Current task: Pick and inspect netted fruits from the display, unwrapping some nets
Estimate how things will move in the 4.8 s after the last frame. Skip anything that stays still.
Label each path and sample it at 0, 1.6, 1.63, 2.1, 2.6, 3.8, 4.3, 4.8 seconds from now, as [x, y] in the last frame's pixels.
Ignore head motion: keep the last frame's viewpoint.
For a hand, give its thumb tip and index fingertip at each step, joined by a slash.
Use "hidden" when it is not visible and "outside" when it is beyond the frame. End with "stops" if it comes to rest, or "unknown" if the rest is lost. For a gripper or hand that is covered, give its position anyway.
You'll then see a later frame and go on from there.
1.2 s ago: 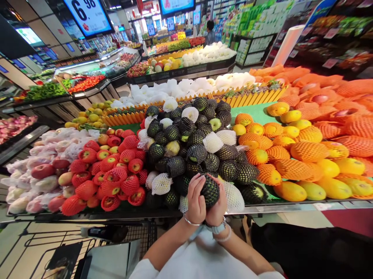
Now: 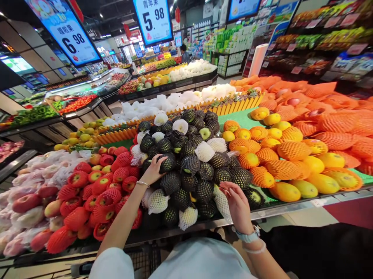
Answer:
black foam net sleeve: hidden [200, 197] [199, 197] [216, 198] hidden hidden [192, 195] [190, 190]
green apple: [178, 149] [178, 149] [178, 149] [178, 149] [183, 139] [184, 180] [172, 186] [179, 190]
left hand: [165, 171]/[167, 158] [190, 189]/[189, 185] [190, 189]/[189, 184] [199, 170]/[202, 168] [176, 153]/[183, 145] [173, 178]/[174, 170] [176, 193]/[167, 179] [179, 200]/[177, 185]

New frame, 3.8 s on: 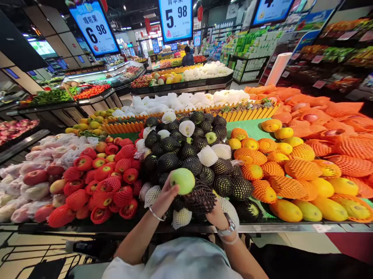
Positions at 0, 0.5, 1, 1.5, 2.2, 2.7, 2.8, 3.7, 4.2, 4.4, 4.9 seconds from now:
black foam net sleeve: hidden [189, 197] [187, 192] [183, 197] [179, 197] [183, 200] [185, 201] [178, 204] [177, 197] [178, 204] [193, 224]
green apple: [182, 181] [168, 185] [174, 191] [178, 199] [175, 196] [181, 201] [184, 202] [176, 200] [175, 197] [175, 203] [192, 219]
left hand: [172, 178]/[173, 169] [173, 192]/[166, 178] [175, 200]/[175, 185] [174, 194]/[173, 197] [169, 200]/[172, 186] [169, 197]/[170, 183] [172, 196]/[171, 183] [177, 204]/[170, 184] [171, 200]/[171, 186] [180, 210]/[167, 188] [207, 232]/[171, 192]

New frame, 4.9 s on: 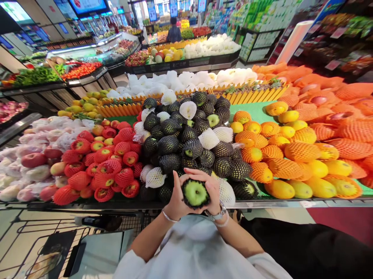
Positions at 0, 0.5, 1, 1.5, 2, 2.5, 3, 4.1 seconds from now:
black foam net sleeve: [195, 198] [193, 194] [191, 190] [193, 180] [185, 184] [180, 183] [188, 181] [193, 182]
green apple: [195, 193] [193, 193] [192, 194] [193, 182] [186, 180] [180, 179] [190, 179] [193, 176]
right hand: [206, 181]/[188, 175] [222, 171]/[195, 158] [213, 166]/[192, 165] unknown

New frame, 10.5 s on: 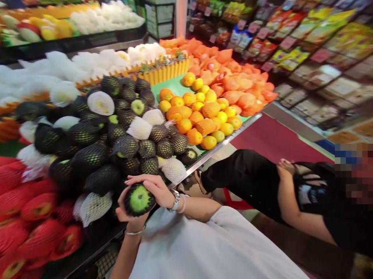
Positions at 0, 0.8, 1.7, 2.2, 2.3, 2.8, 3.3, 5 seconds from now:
black foam net sleeve: [140, 202] [154, 175] [153, 184] [151, 181] [153, 184] [151, 184] [156, 181] [151, 191]
green apple: [139, 199] [156, 172] [151, 180] [151, 181] [153, 184] [151, 184] [152, 182] [151, 191]
left hand: [113, 208]/[131, 191] [160, 193]/[137, 164] [164, 184]/[144, 170] [139, 177]/[150, 174] [142, 178]/[149, 176] [145, 183]/[144, 172] [168, 185]/[138, 175] unknown
right hand: [143, 183]/[128, 186] [164, 159]/[152, 161] [161, 164]/[146, 163] [170, 167]/[152, 162] [170, 172]/[150, 167] [175, 174]/[151, 164] [168, 164]/[150, 160] [157, 174]/[148, 174]

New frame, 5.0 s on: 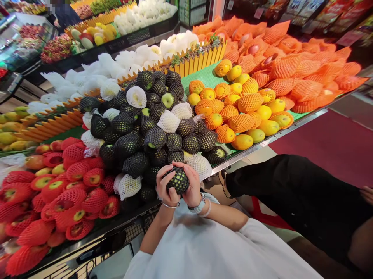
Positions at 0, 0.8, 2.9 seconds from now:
right hand: [184, 167]/[176, 165] [171, 182]/[165, 165] [193, 170]/[187, 151]

